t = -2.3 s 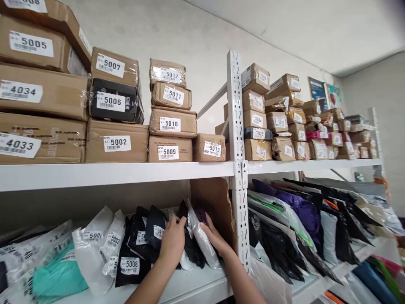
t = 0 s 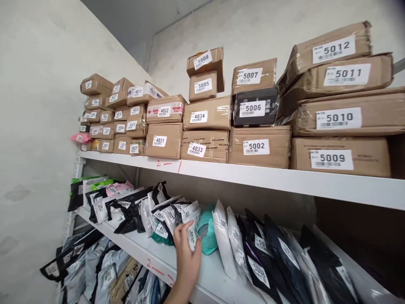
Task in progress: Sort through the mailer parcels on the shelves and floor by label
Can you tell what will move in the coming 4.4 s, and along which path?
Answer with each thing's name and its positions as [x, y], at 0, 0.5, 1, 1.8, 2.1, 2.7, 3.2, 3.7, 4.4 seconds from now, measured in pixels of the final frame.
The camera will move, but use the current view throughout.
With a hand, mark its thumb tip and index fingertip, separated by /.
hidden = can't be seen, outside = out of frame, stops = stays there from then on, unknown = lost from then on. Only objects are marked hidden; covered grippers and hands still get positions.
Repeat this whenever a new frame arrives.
dark green mailer labeled 4035: [161, 234] [161, 234] [161, 234] [170, 240] [174, 237] hidden hidden hidden [172, 239]
black bag labeled 4001: hidden hidden [133, 211] [133, 211] [133, 211] [133, 211] [133, 211] [137, 213] [135, 203]
clear silvery mailer: hidden hidden [150, 220] [152, 212] [150, 215] [150, 208] stops

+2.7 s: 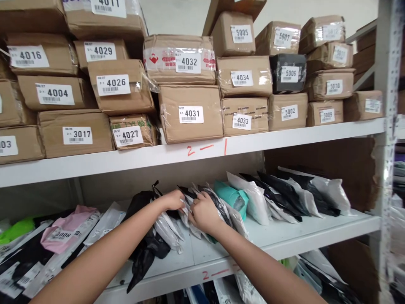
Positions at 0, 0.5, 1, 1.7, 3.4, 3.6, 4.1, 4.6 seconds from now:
black bag labeled 4001: [146, 241] [146, 241] [142, 242] [134, 230] stops
pink mailer: [70, 230] [70, 230] [70, 230] [70, 230] [70, 230] [70, 229] [86, 226] [78, 234]
left hand: [183, 206]/[184, 210] [150, 197]/[166, 196] [151, 188]/[159, 192] [186, 244]/[186, 243] [48, 290]/[50, 268] [36, 252]/[29, 235] [76, 237]/[79, 227] [57, 256]/[86, 226]
right hand: [187, 214]/[192, 211] [187, 218]/[189, 214] [186, 219]/[189, 215] [188, 216]/[192, 218] [141, 260]/[130, 254] [51, 289]/[32, 271] [81, 268]/[86, 254] [78, 283]/[69, 252]

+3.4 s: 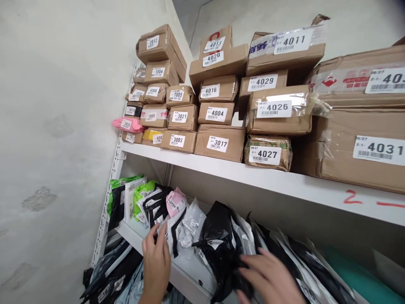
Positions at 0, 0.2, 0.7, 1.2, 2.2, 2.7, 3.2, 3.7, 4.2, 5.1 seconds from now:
black bag labeled 4001: [220, 245] [220, 245] [220, 245] [220, 245] [226, 238] [224, 238] [228, 239] stops
pink mailer: [176, 202] [176, 203] [182, 206] [179, 210] [174, 211] stops
grey-white mailer: [192, 225] [192, 225] [199, 213] [198, 216] [202, 232] [197, 237] [199, 237] [199, 235] [199, 233] [204, 243]
left hand: [163, 239]/[166, 224] [164, 208]/[163, 195] [180, 212]/[180, 204] [170, 218]/[183, 207] [195, 234]/[191, 224] [195, 245]/[211, 227] [205, 225]/[199, 215] unknown
right hand: [239, 284]/[234, 270] [170, 242]/[164, 220] [177, 238]/[180, 229] [173, 249]/[174, 219] [241, 241]/[242, 239] [217, 248]/[214, 232] [222, 239]/[223, 231] [223, 241]/[225, 232] [212, 246]/[220, 229] [235, 231]/[239, 234]

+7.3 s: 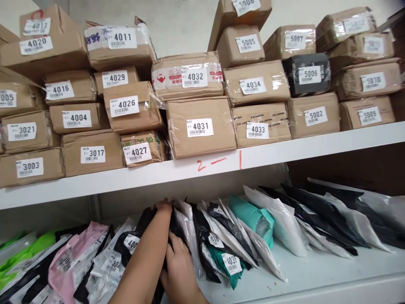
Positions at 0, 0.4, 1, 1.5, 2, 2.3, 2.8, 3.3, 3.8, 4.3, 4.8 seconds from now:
dark green mailer labeled 4035: [227, 262] [227, 262] [227, 262] [227, 262] [227, 262] [227, 262] [227, 260] [214, 260] [220, 263] [217, 253] [221, 258]
black mailer labeled 4036: [209, 236] [209, 236] [209, 236] [209, 236] [209, 236] [209, 236] [209, 236] [203, 239] [206, 238] [201, 239] [211, 239]
black bag labeled 3047: [177, 221] [166, 209] [166, 208] [165, 225] [162, 223] [161, 226] [166, 234] [158, 222] [154, 221] stops
black bag labeled 4001: [142, 241] [142, 241] [142, 241] [148, 277] [145, 269] [145, 272] [142, 268] stops
clear silvery mailer: [187, 232] [182, 221] [182, 226] hidden hidden hidden [186, 245] [187, 250] hidden hidden hidden
left hand: [172, 209]/[171, 203] [165, 187]/[163, 187] [163, 214]/[157, 227] [163, 246]/[166, 247] [135, 233]/[131, 217] [153, 233]/[152, 216] [180, 236]/[182, 212] [188, 237]/[182, 220] [202, 230]/[203, 231] [212, 230]/[207, 234] [215, 227]/[216, 224]
right hand: [161, 264]/[159, 238] [179, 252]/[174, 231] [177, 253]/[176, 226] [175, 249]/[181, 224] [155, 259]/[172, 198] [166, 248]/[173, 212] [222, 252]/[228, 243] [209, 281]/[204, 259] [225, 271]/[220, 252] [229, 271]/[223, 268] [262, 262]/[261, 258]

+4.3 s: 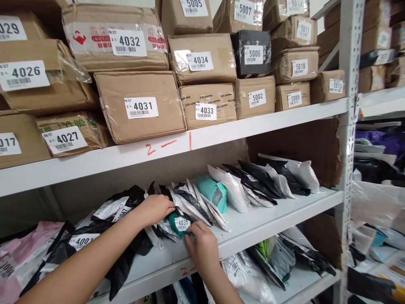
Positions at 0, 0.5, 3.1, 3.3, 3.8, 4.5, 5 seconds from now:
black mailer labeled 5008: hidden hidden [257, 191] [257, 191] [257, 191] [251, 191] [247, 191]
white mailer labeled 5002: hidden hidden [238, 183] [238, 183] [246, 191] [246, 188] [249, 184]
white mailer labeled 5001: [230, 187] [230, 187] [223, 186] [222, 186] [225, 193] [234, 197] [237, 194]
teal mailer: [212, 193] [212, 193] [216, 204] [216, 204] [215, 207] stops
left hand: [174, 206]/[171, 211] [174, 204]/[177, 201] unknown
right hand: [188, 235]/[184, 234] [209, 223]/[209, 220] [229, 205]/[227, 189] [226, 201]/[222, 186] [229, 210]/[225, 191] [259, 205]/[250, 190] [255, 205]/[245, 195]

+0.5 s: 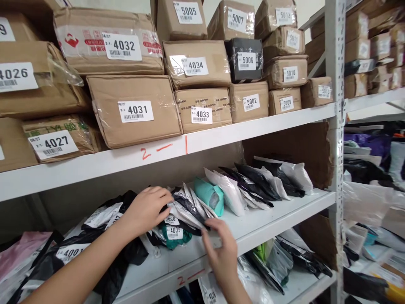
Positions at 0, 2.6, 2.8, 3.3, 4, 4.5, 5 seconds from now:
black mailer labeled 5008: hidden [254, 193] [254, 193] [254, 193] [248, 194] [244, 194] [248, 200]
white mailer labeled 5002: hidden [235, 187] [235, 187] [244, 194] [243, 191] [245, 187] [245, 187]
white mailer labeled 5001: [227, 191] [220, 189] [219, 189] [223, 197] [231, 200] [234, 198] [234, 198]
teal mailer: [209, 197] [213, 208] [213, 208] [213, 211] stops
right hand: [207, 228]/[206, 225] [227, 208]/[224, 192] [223, 205]/[220, 189] [226, 214]/[222, 194] [256, 208]/[247, 193] [252, 208]/[242, 198] [251, 212]/[247, 200]

